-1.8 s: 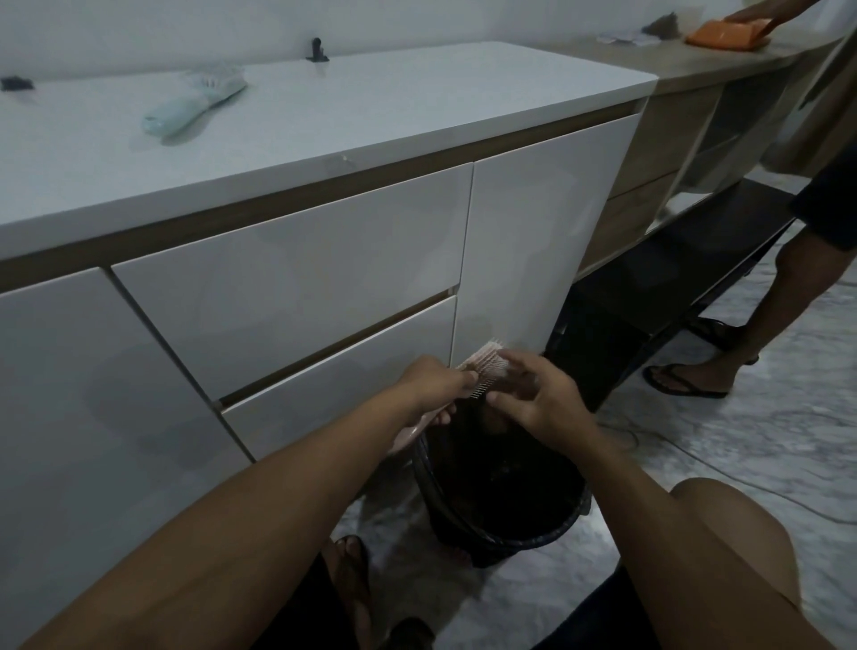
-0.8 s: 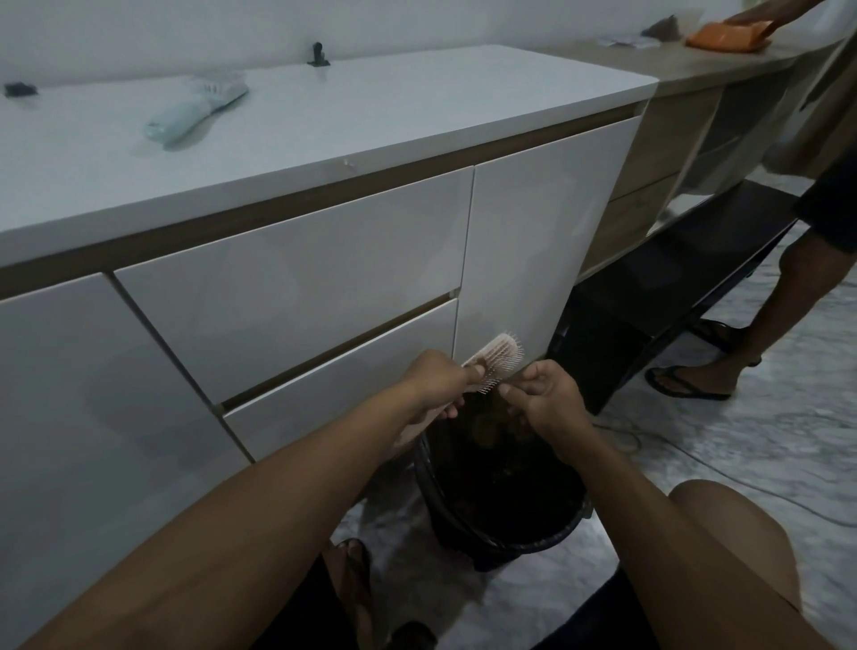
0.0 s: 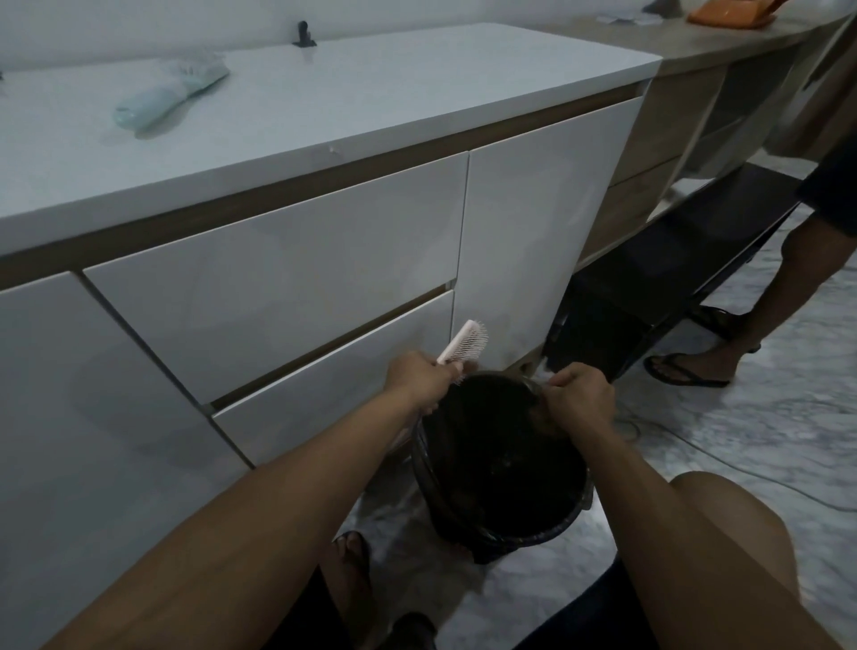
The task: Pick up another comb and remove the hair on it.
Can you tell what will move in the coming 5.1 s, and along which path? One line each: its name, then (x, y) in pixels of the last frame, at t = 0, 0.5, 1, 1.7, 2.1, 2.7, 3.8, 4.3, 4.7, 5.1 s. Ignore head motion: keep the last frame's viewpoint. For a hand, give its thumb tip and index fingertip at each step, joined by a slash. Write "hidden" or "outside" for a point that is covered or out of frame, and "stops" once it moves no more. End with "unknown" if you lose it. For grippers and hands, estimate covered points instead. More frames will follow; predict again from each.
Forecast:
pale pink hairbrush: (445, 367) (474, 388) (472, 388) (476, 372) (482, 369) (452, 352) (480, 379) (471, 385) (462, 388) (443, 386)
left hand: (459, 362)/(444, 377) (484, 384)/(479, 391) (472, 381)/(476, 386) (473, 368)/(474, 372) (480, 368)/(484, 371) (450, 353)/(452, 356) (483, 396)/(484, 369) (467, 398)/(478, 373) (453, 398)/(460, 352) (434, 392)/(448, 377)
right hand: (548, 388)/(546, 387) (522, 382)/(526, 362) (520, 358)/(522, 354) (550, 383)/(551, 371) (522, 375)/(528, 350) (535, 367)/(526, 371) (535, 365)/(526, 363) (513, 350)/(526, 337) (472, 377)/(508, 354) (515, 338)/(507, 353)

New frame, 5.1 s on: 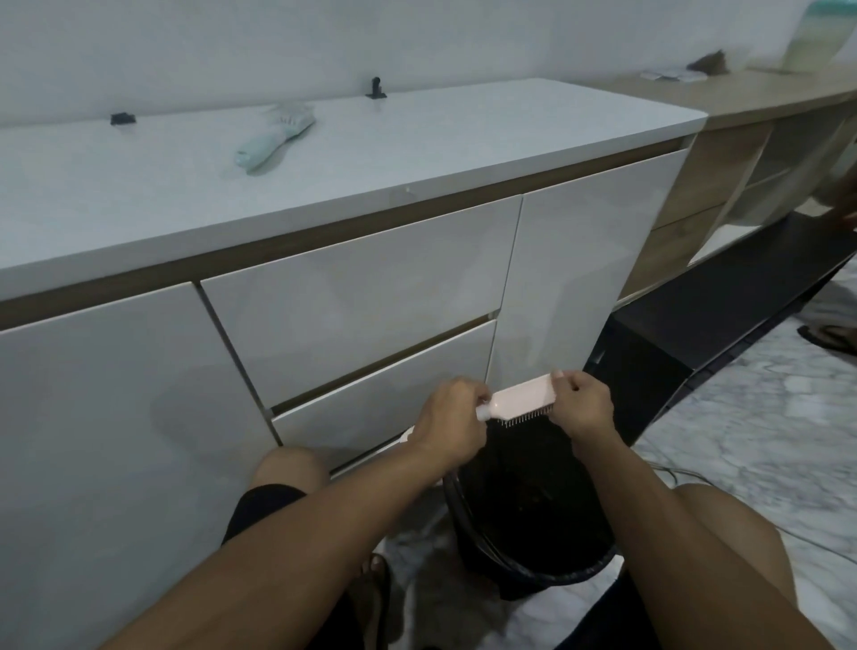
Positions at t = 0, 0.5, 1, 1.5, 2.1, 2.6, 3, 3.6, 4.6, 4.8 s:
pale pink hairbrush: (485, 410) (484, 404) (492, 422) (487, 419) (486, 416) (492, 411) (491, 420) (490, 421) (482, 399) (472, 364)
left hand: (477, 415)/(490, 402) (478, 406)/(481, 401) (488, 420)/(495, 419) (489, 425)/(494, 410) (494, 420)/(494, 414) (492, 414)/(492, 419) (486, 426)/(487, 419) (493, 437)/(493, 413) (483, 403)/(481, 386) (471, 368)/(468, 359)
right hand: (557, 369)/(548, 383) (541, 360)/(545, 370) (542, 372)/(545, 373) (532, 373)/(538, 365) (511, 386)/(516, 391) (501, 408)/(539, 364) (553, 372)/(549, 382) (552, 375)/(545, 368) (560, 380)/(561, 368) (560, 334)/(558, 328)

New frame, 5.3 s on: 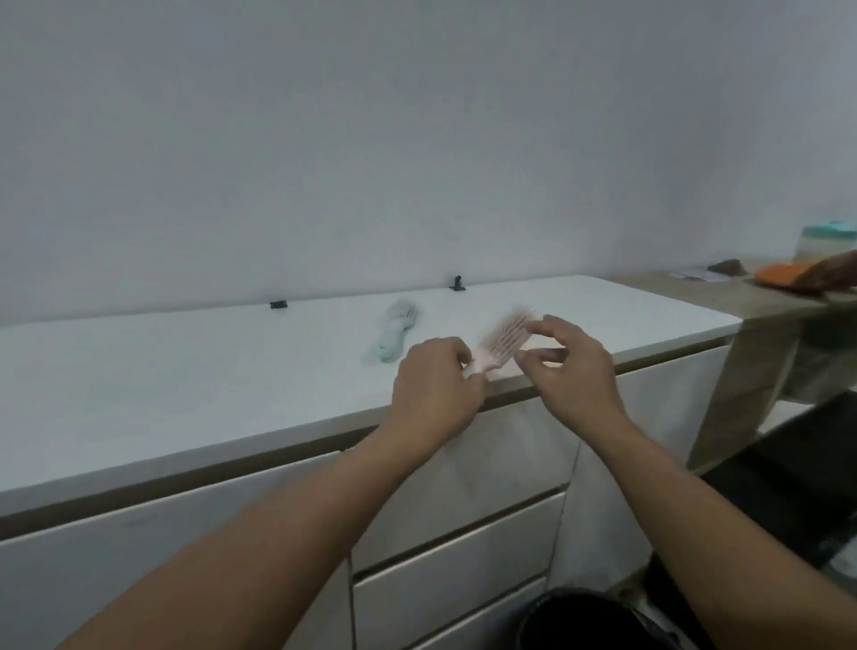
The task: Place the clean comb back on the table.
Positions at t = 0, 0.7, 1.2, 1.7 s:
pale pink hairbrush: (485, 363) (312, 313) stops
left hand: (479, 364)/(469, 355) (311, 314)/(307, 313) (315, 322)/(306, 322) (323, 312)/(303, 322)
right hand: (521, 354)/(526, 327) (348, 309)/(341, 279) (349, 311)/(338, 295) (350, 285)/(345, 288)

